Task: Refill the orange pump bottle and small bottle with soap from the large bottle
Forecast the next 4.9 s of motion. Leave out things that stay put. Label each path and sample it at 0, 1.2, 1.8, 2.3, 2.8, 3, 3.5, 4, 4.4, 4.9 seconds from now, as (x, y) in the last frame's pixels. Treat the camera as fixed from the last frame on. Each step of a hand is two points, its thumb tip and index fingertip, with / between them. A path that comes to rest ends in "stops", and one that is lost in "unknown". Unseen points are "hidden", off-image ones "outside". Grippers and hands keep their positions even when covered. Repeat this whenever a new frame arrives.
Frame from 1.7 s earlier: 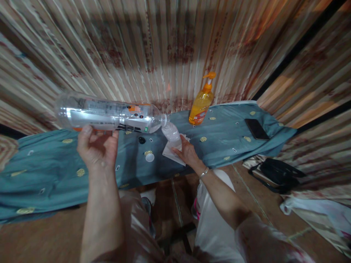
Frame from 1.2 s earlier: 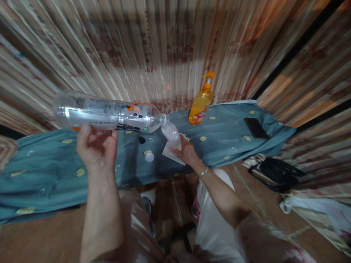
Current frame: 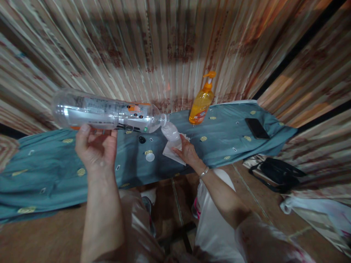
left hand: (94, 126)/(92, 126) (93, 125)/(92, 127) (91, 125)/(91, 125) (90, 124)/(87, 119) (90, 124)/(87, 119) (90, 123)/(86, 119) (90, 121)/(90, 123) (91, 121)/(92, 122) (91, 119)/(89, 118) (90, 119)/(88, 119)

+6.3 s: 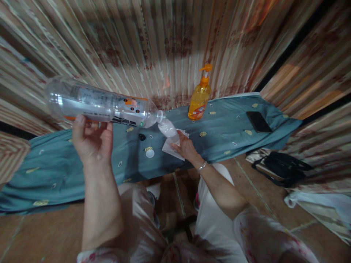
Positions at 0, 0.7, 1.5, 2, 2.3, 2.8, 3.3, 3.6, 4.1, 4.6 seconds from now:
large clear plastic bottle: (104, 106) (104, 105) (103, 103) (103, 101) (103, 101) (102, 99) (102, 98) stops
left hand: (86, 117)/(84, 114) (87, 116)/(85, 111) (87, 114)/(83, 110) (85, 112)/(85, 109) (85, 112)/(83, 107) (85, 109)/(84, 108) (85, 108)/(84, 108) (86, 107)/(84, 106) (86, 105)/(84, 103) (86, 105)/(86, 113)

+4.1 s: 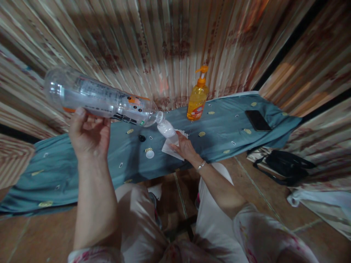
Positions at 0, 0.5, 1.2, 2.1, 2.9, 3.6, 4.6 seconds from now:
left hand: (86, 109)/(85, 108) (86, 109)/(86, 116) (88, 109)/(86, 113) (87, 109)/(83, 107) (88, 108)/(86, 109) (90, 108)/(84, 104) (86, 104)/(84, 100)

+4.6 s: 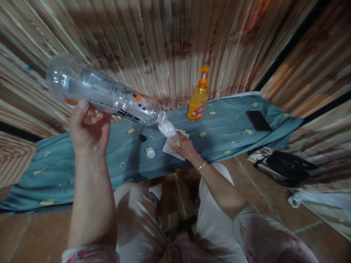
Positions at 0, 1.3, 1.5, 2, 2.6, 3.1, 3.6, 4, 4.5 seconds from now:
large clear plastic bottle: (105, 94) (105, 90) (105, 90) (105, 88) (106, 87) (105, 90) (113, 115) (126, 127) (131, 135)
left hand: (89, 103)/(86, 100) (93, 101)/(89, 98) (92, 101)/(89, 96) (94, 100)/(87, 95) (94, 98)/(89, 93) (93, 101)/(86, 98) (95, 123)/(94, 122) (107, 136)/(113, 136) (113, 148)/(124, 144)

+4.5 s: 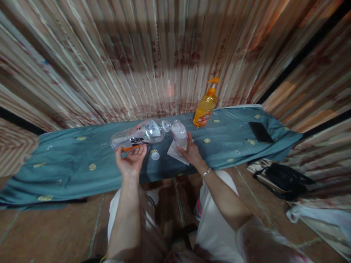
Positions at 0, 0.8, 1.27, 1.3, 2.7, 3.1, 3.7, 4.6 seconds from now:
large clear plastic bottle: (139, 135) (144, 142) (141, 140) (141, 140) (132, 138) stops
small translucent bottle with pink label: (180, 135) (185, 135) (186, 135) (186, 135) (181, 135) (174, 138) (169, 137) (165, 136)
white paper tissue: (177, 152) (177, 152) (177, 152) (177, 152) (177, 152) (186, 142) (183, 150) (177, 157)
left hand: (121, 146)/(131, 143) (127, 152)/(138, 148) (136, 150)/(143, 145) (136, 150)/(143, 145) (183, 147)/(172, 135) (182, 147)/(172, 137) (179, 146)/(168, 137) (174, 144)/(164, 135)
right hand: (177, 147)/(187, 133) (179, 147)/(188, 136) (179, 147)/(188, 138) (179, 147)/(188, 138) (179, 146)/(182, 138) (176, 152)/(176, 138) (187, 145)/(191, 138) (178, 161)/(180, 151)

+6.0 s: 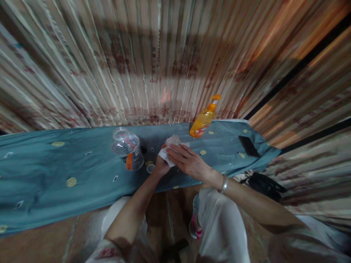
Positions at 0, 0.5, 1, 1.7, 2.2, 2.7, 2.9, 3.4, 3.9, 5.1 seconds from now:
white paper tissue: (168, 155) (168, 135) (173, 145) (180, 157) (180, 140) (178, 152) (183, 139) (179, 157) (181, 161) (185, 160)
right hand: (176, 162)/(165, 160) (174, 134)/(168, 138) unknown

